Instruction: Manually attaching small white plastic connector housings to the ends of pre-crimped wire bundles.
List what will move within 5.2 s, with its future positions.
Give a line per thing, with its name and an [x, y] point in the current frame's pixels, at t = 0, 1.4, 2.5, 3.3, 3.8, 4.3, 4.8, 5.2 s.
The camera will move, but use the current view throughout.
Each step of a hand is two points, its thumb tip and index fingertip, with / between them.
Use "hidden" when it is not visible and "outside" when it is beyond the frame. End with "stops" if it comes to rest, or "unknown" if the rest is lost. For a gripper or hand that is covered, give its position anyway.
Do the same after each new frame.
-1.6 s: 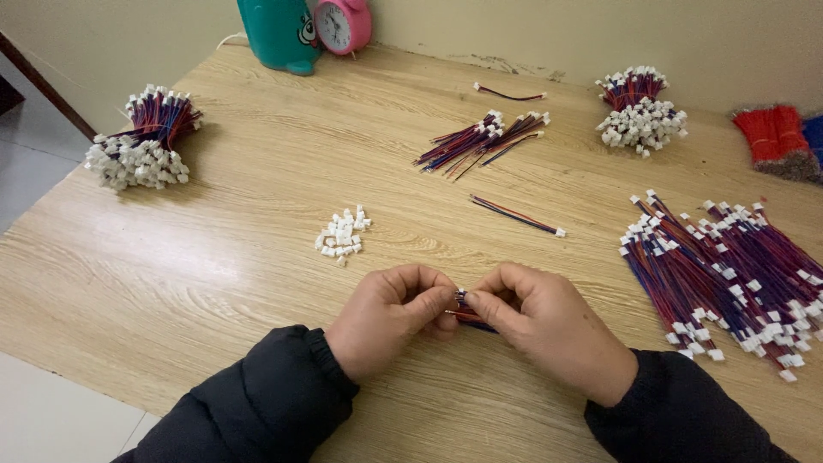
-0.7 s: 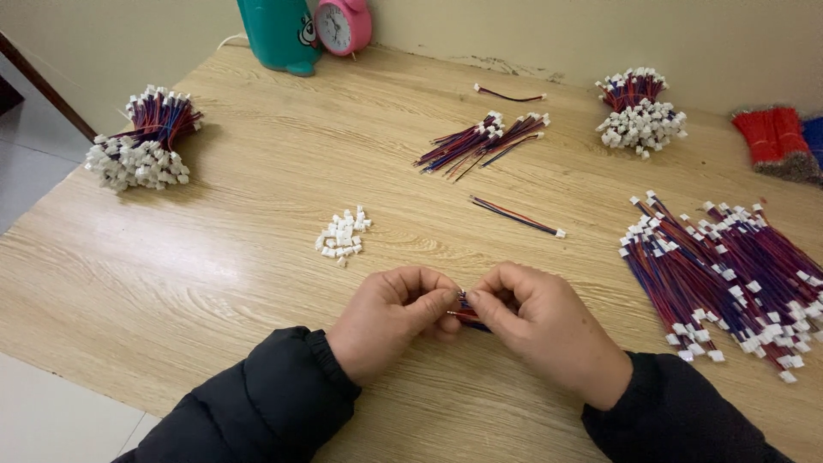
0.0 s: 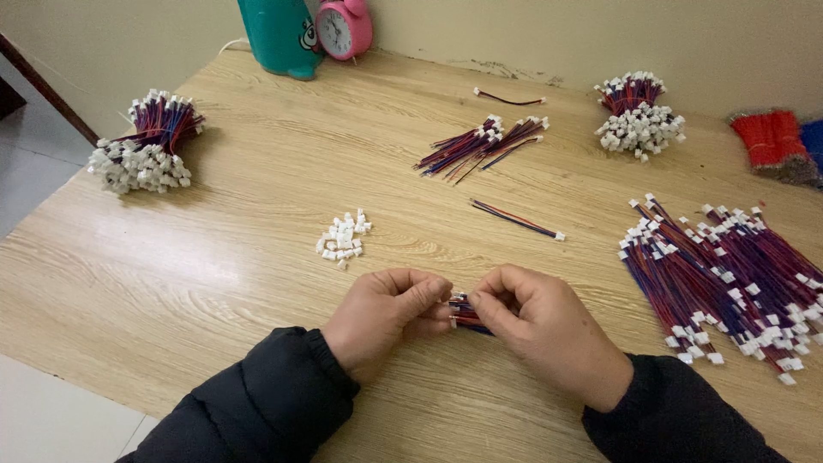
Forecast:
left hand: [443, 285]/[447, 292] [451, 306]/[454, 288] [444, 297]/[447, 276] [446, 302]/[451, 280] [448, 303]/[451, 282] [447, 296]/[447, 280] stops
right hand: [476, 300]/[476, 311] [472, 311]/[478, 326] [466, 315]/[463, 318] [477, 307]/[482, 314] [472, 307]/[483, 317] [467, 302]/[477, 309] stops

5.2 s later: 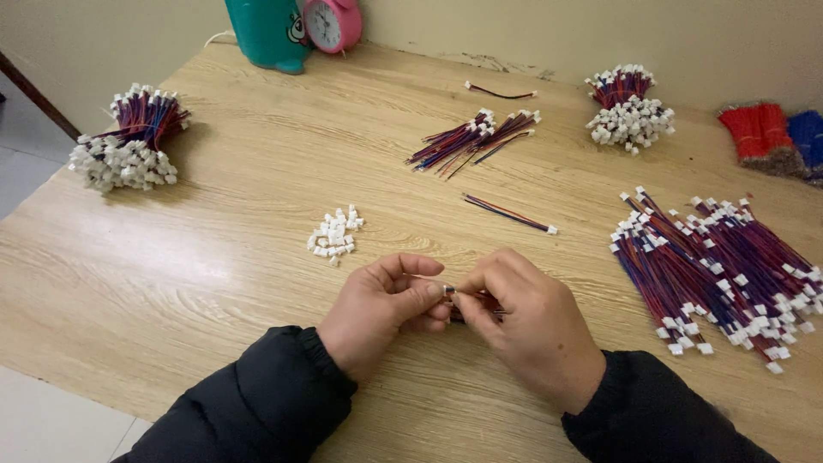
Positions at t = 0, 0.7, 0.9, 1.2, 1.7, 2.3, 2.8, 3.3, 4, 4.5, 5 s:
three-wire cable with white plugs: [455, 293] [497, 293] [495, 292] [495, 292] hidden hidden hidden hidden hidden hidden hidden
three-wire cable with white plug: [511, 213] [511, 213] [510, 219] [513, 211] [441, 293] [475, 261] [440, 294] [447, 282] [433, 289] [452, 281] [457, 280]
left hand: [438, 288]/[436, 271] [447, 294]/[448, 288] [444, 289]/[447, 277] [439, 273]/[445, 251] [460, 297]/[472, 295] [432, 274]/[433, 289] [451, 293]/[443, 305] [446, 281]/[448, 284] [442, 282]/[443, 285] [346, 206]/[349, 198] [362, 214]/[373, 204]
right hand: [459, 296]/[464, 303] [534, 233]/[550, 210] [541, 232]/[548, 237] [532, 235]/[537, 232] [475, 293]/[470, 257] [541, 238]/[534, 235] [457, 293]/[460, 284] [474, 279]/[477, 292] [466, 286]/[457, 284] [480, 278]/[479, 283] [478, 279]/[475, 285]

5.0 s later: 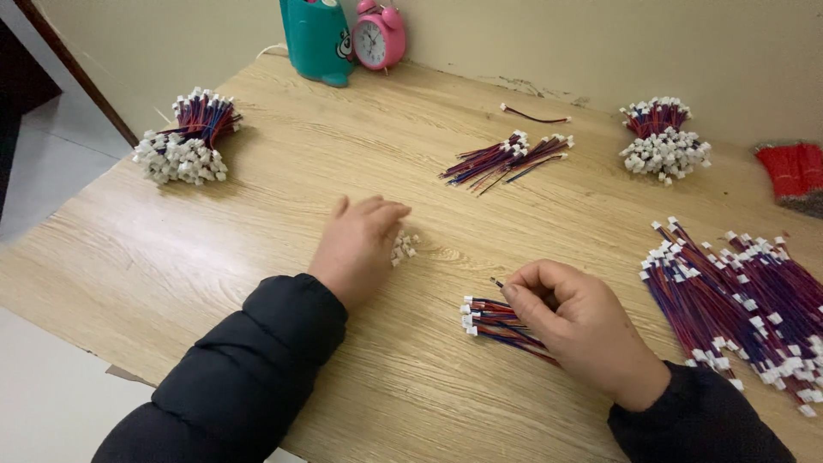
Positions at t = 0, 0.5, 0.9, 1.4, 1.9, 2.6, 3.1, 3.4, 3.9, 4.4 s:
three-wire cable with white plug: [504, 287] [501, 289] [512, 286] [508, 288] [503, 293] [504, 296] [503, 300] [502, 302] [498, 304] [495, 292]
small white connector housing: hidden hidden [491, 275] [496, 282] [494, 290] [487, 288] [490, 291] [493, 295] [487, 291] [482, 287]
left hand: [399, 221]/[409, 212] [427, 236]/[415, 250] [487, 272]/[490, 275] [492, 282]/[490, 293] [493, 287]/[487, 297] [480, 275]/[491, 283] [484, 279]/[492, 287] [490, 284]/[489, 296] [496, 290]/[493, 304] [479, 271]/[484, 283]
right hand: [510, 293]/[505, 298] [506, 295]/[505, 304] [519, 291]/[514, 299] [518, 293]/[519, 302] [510, 297]/[504, 307] [513, 297]/[515, 313] [514, 298]/[520, 319] [512, 302]/[522, 319] [507, 302]/[496, 310] [496, 311]/[491, 309]

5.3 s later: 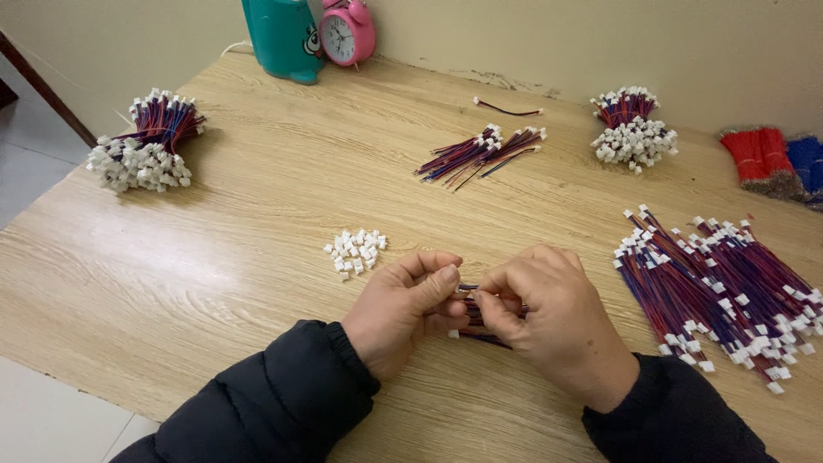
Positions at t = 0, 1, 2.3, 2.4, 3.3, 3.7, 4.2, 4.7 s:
small bunch of half-finished cables: [500, 154] [500, 154] [500, 154] [500, 154] [494, 182] [494, 225] [513, 236] [495, 264]
thicker bunch of half-finished cables: [459, 154] [459, 154] [459, 154] [459, 154] [459, 154] [459, 154] [459, 154] [482, 146]
left hand: [453, 274]/[454, 264] [459, 278]/[458, 270] [457, 262]/[463, 264] [459, 273]/[465, 268] [463, 286]/[471, 285] [451, 265]/[450, 234] [408, 186]/[405, 189] [484, 166]/[469, 140]
right hand: [478, 297]/[486, 302] [468, 298]/[483, 309] [547, 182]/[542, 147] [540, 152]/[524, 136] [512, 155]/[500, 147] [529, 224]/[520, 213] [545, 241]/[541, 236] [521, 285]/[522, 258]

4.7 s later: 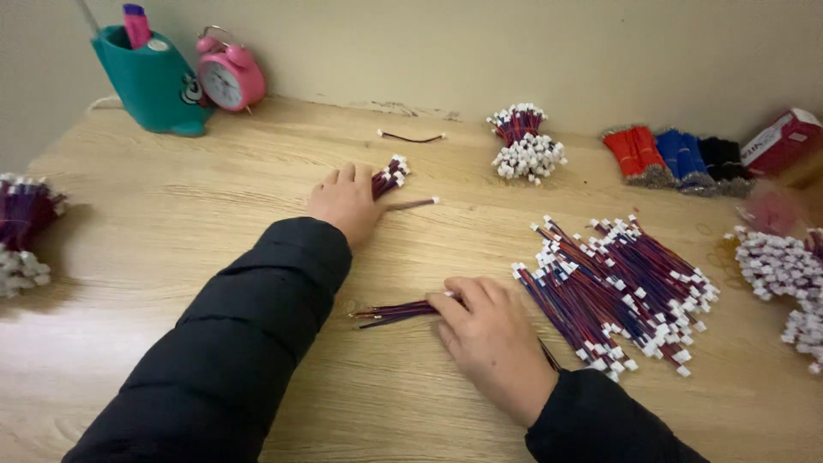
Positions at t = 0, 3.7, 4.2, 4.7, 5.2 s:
small bunch of half-finished cables: [405, 310] [405, 339] stops
thicker bunch of half-finished cables: [383, 181] [393, 279] stops
small bunch of finished cables: [531, 430] [531, 430] [531, 430] [531, 430] [520, 335]
three-wire cable with white plug: hidden [460, 353] [386, 287] [400, 342] [415, 404]
left hand: [388, 201]/[369, 177] [441, 343]/[434, 347] [390, 295]/[391, 286] [417, 371]/[424, 364] [422, 405]/[435, 394]

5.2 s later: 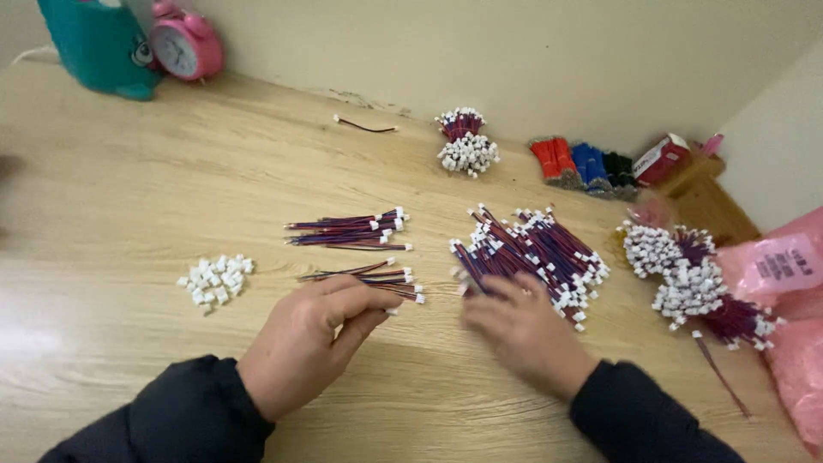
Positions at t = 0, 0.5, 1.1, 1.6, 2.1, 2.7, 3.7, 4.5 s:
three-wire cable with white plug: [383, 311] [396, 301] [404, 318] [394, 297] [401, 312] [383, 305] [380, 307] [387, 311]
left hand: [390, 311]/[400, 305] [391, 299]/[405, 282] [400, 321]/[397, 335] [346, 304]/[339, 325] [366, 317]/[364, 329] [364, 304]/[364, 317] [362, 311]/[359, 323] [311, 277]/[316, 277]
right hand: [485, 331]/[462, 318] [427, 288]/[409, 276] [412, 323]/[401, 316] [445, 295]/[438, 287] [384, 319]/[384, 300] [393, 302]/[399, 316] [389, 302]/[384, 293] [391, 309]/[394, 322]

